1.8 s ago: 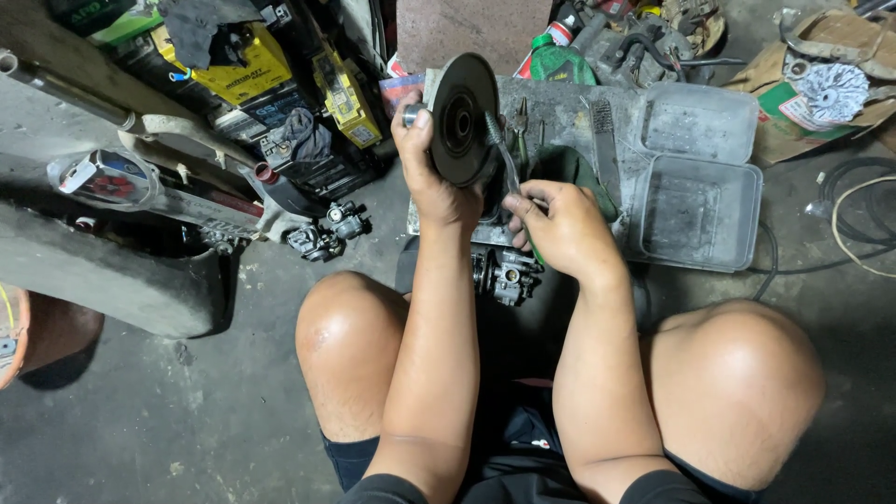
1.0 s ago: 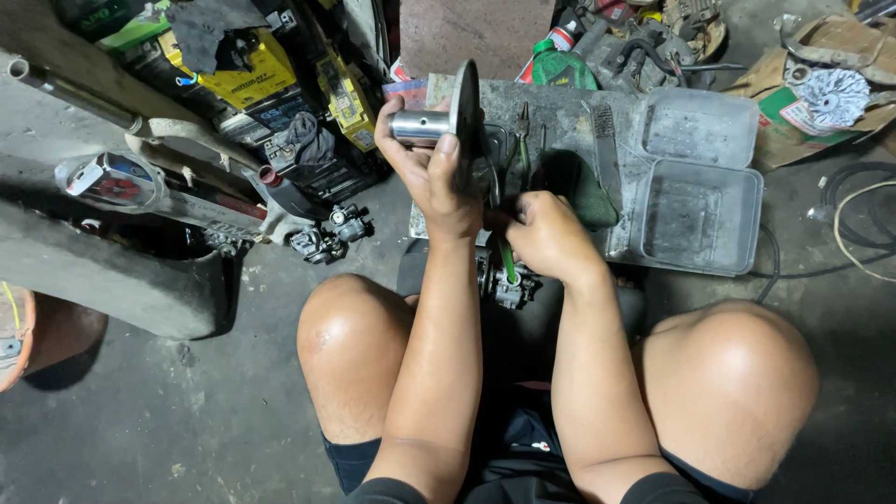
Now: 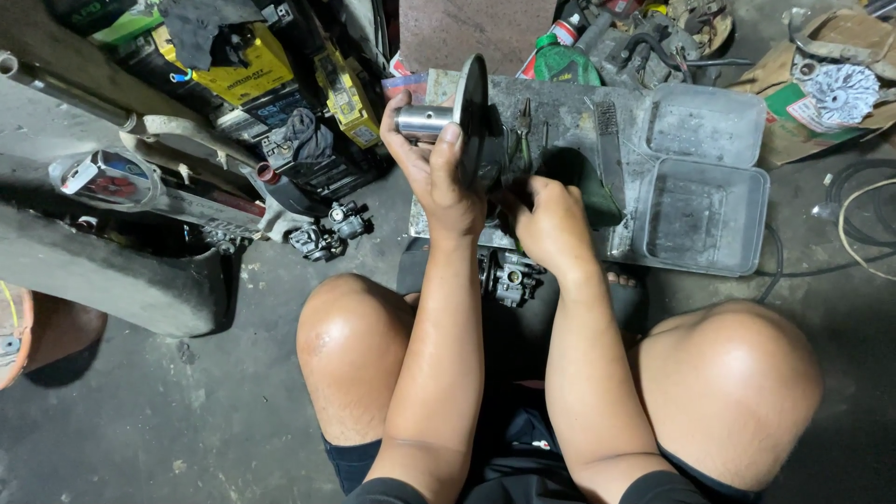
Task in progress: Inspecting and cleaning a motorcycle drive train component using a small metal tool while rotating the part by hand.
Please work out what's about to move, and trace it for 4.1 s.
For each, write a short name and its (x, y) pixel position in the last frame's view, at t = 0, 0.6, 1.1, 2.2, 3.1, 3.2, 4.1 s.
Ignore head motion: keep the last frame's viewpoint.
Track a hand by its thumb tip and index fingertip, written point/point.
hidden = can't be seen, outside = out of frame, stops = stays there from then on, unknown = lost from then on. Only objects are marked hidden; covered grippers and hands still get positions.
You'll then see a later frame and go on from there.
metal pulley disc with shaft: (462, 122) (489, 130) (552, 165) (575, 173) (585, 181) (586, 180) (585, 137)
small green-handled wire brush: (501, 199) (598, 166) (601, 171) (616, 162) (628, 145) (630, 143) (657, 149)
left hand: (451, 139)/(405, 95) (472, 148)/(445, 84) (552, 183)/(519, 97) (510, 148)/(530, 82) (496, 134)/(477, 81) (502, 127)/(483, 83) (574, 164)/(543, 98)
right hand: (506, 199)/(520, 199) (570, 151)/(563, 178) (591, 157)/(584, 120) (661, 147)/(599, 164) (687, 159)/(624, 122) (690, 155)/(621, 127) (628, 158)/(631, 124)

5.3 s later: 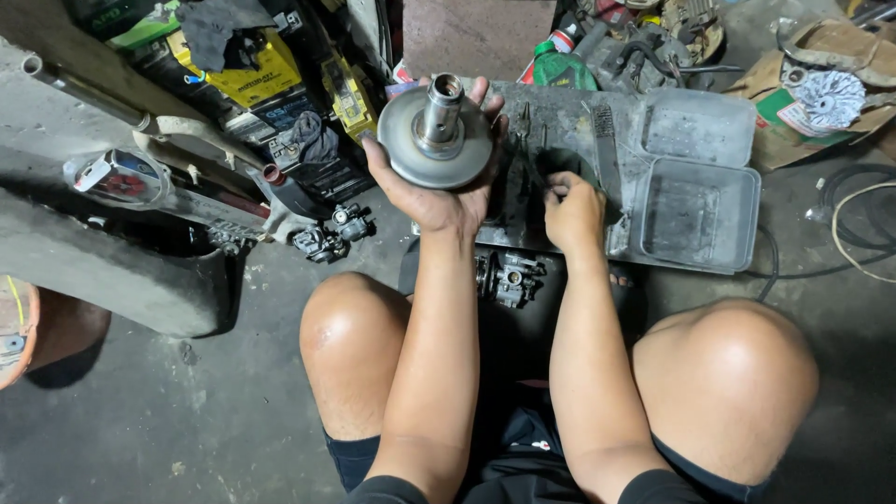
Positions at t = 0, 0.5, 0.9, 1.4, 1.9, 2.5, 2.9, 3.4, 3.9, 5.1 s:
metal pulley disc with shaft: (437, 133) (435, 133) (438, 131) (440, 136) (439, 139) (455, 136) (450, 140) (455, 138) (475, 139) (517, 151)
small green-handled wire brush: (547, 189) (528, 182) (528, 183) (534, 179) (522, 187) (530, 184) (519, 192) (507, 193) (516, 180) (542, 165)
left hand: (367, 137)/(427, 78) (362, 139)/(400, 73) (365, 137)/(401, 71) (368, 140)/(418, 71) (374, 145)/(416, 85) (387, 136)/(462, 88) (383, 146)/(436, 98) (376, 153)/(428, 95) (393, 137)/(476, 91) (490, 137)/(519, 94)
right hand: (554, 198)/(551, 183) (533, 196)/(533, 182) (536, 202)/(533, 184) (547, 199)/(546, 174) (542, 204)/(536, 186) (551, 203)/(547, 184) (536, 203)/(530, 191) (524, 201)/(516, 190) (528, 194)/(518, 187) (551, 183)/(550, 171)

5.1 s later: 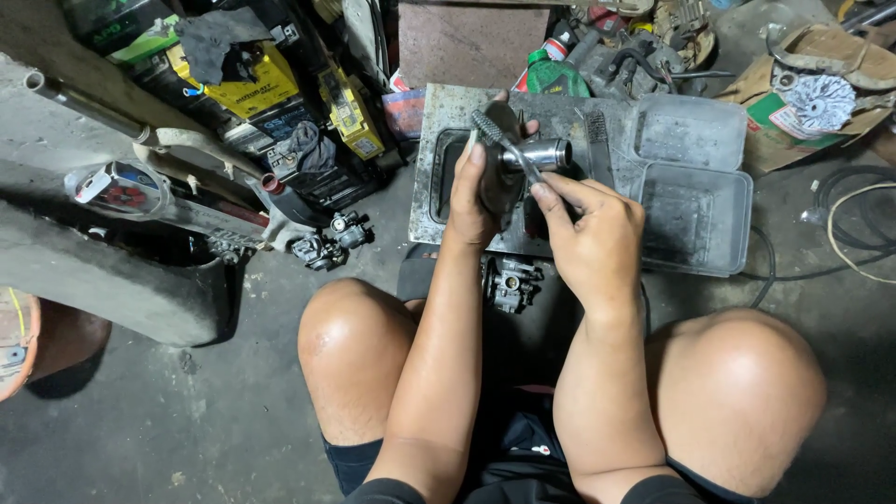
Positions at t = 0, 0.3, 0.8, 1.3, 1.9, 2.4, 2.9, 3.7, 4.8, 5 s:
metal pulley disc with shaft: (507, 158) (511, 161) (508, 162) (493, 160) (482, 163) (459, 144) (455, 146) (410, 136) (415, 143) (427, 146)
small green-handled wire brush: (531, 171) (551, 166) (589, 156) (554, 157) (532, 152) (526, 160) (525, 157) (520, 183) (530, 164) (502, 190)
left hand: (480, 145)/(508, 103) (508, 151)/(505, 104) (454, 147)/(521, 99) (443, 142)/(507, 104) (440, 144)/(487, 127) (407, 134)/(456, 93) (385, 132)/(439, 95) (362, 123)/(403, 103) (356, 148)/(402, 97) (370, 145)/(422, 97)
right hand: (540, 189)/(539, 177) (558, 189)/(558, 179) (605, 167)/(603, 158) (569, 182)/(571, 170) (542, 185)/(535, 182) (530, 180)/(540, 183) (535, 171)/(537, 166) (526, 190)/(525, 185) (541, 176)/(539, 167) (521, 205)/(518, 195)

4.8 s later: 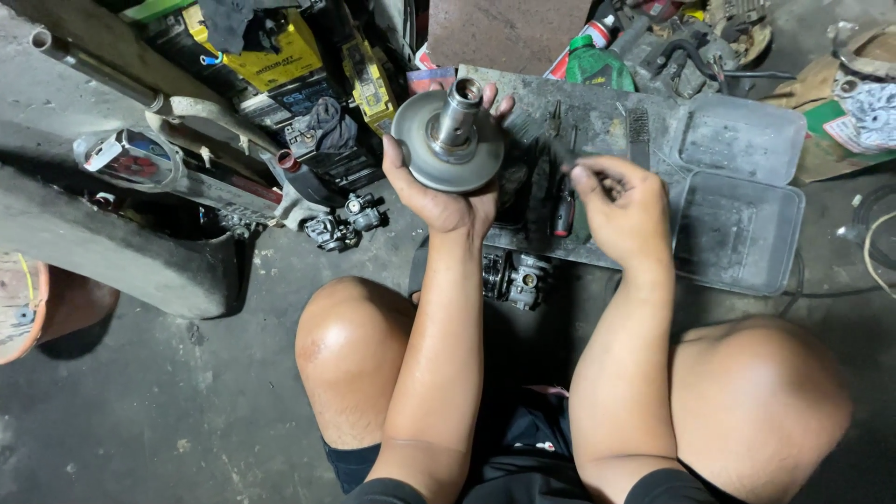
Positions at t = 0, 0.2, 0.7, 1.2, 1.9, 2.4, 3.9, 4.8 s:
metal pulley disc with shaft: (449, 137) (462, 141) (473, 145) (487, 143) (488, 148) (488, 149) (482, 146) (497, 156)
small green-handled wire brush: (568, 164) (536, 191) (549, 187) (537, 182) (562, 175) (592, 182) (579, 184) (627, 169)
left hand: (385, 139)/(440, 86) (401, 136)/(462, 88) (415, 134)/(450, 104) (457, 123)/(451, 96) (513, 160)/(459, 91) (524, 164)/(464, 93) (458, 129)/(448, 87) (445, 118)/(510, 107)
right hand: (579, 179)/(577, 168) (556, 209)/(553, 197) (557, 197)/(553, 186) (542, 196)/(544, 188) (565, 202)/(568, 196) (597, 204)/(601, 203) (590, 192)/(590, 182) (634, 188)/(637, 169)

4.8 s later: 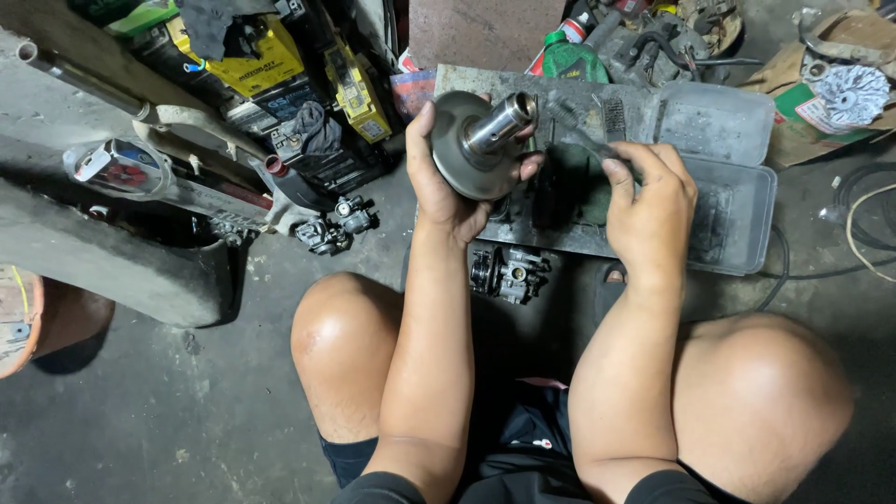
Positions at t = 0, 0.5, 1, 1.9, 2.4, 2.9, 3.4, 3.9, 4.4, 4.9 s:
metal pulley disc with shaft: (476, 143) (510, 164) (515, 166) (520, 164) (488, 142) (471, 134) (464, 133) (461, 133) (454, 131) (450, 130)
small green-handled wire brush: (603, 151) (614, 169) (623, 154) (614, 138) (565, 151) (562, 161) (559, 161) (583, 163) (556, 169) (539, 175)
left hand: (423, 108)/(486, 95) (482, 104)/(532, 134) (473, 106)/(519, 118) (533, 126)/(521, 102) (490, 107)/(472, 96) (480, 120)/(443, 83) (465, 118)/(428, 89) (456, 117)/(429, 94) (444, 114)/(419, 95) (443, 112)/(417, 94)
right hand: (611, 169)/(613, 150) (571, 162)/(577, 145) (584, 157)/(585, 146) (591, 151)/(594, 157) (575, 158)/(561, 158) (565, 171)/(560, 178) (564, 176)/(559, 179) (589, 189)/(588, 169) (568, 188)/(566, 178) (548, 204)/(541, 177)

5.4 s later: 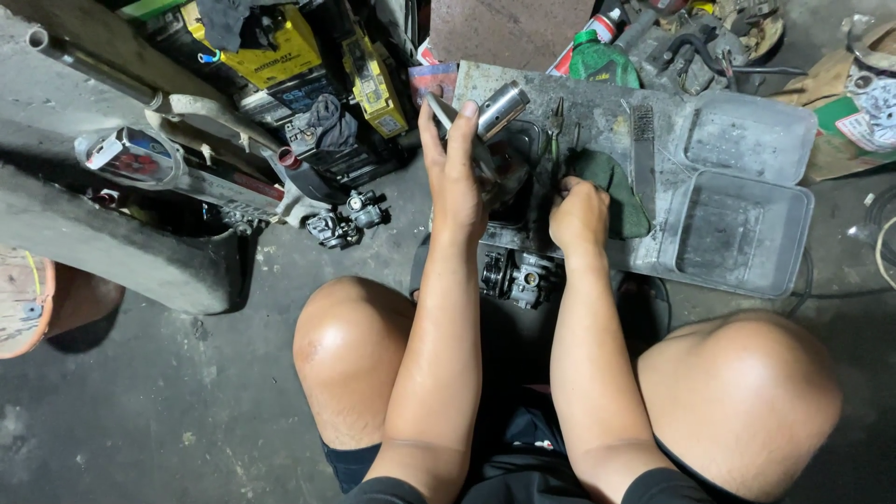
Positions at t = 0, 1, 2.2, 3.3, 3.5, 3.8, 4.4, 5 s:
metal pulley disc with shaft: (470, 134) (479, 140) (487, 140) (491, 143) (489, 138) (484, 141) (480, 146) (470, 146)
small green-handled wire brush: (557, 185) (565, 164) (593, 173) (584, 175) (559, 189) (562, 187) (561, 182) (549, 187)
left hand: (465, 116)/(438, 95) (474, 106)/(449, 95) (513, 153)/(459, 81) (543, 158)/(463, 84) (519, 149)/(449, 84) (468, 123)/(460, 85) (439, 111)/(455, 88) (395, 115)/(452, 86)
right hand: (564, 205)/(561, 188) (572, 171)/(578, 168) (605, 194)/(608, 189) (593, 198)/(598, 186) (573, 209)/(575, 194) (575, 205)/(576, 187) (568, 191)/(570, 186) (564, 197)/(556, 195)

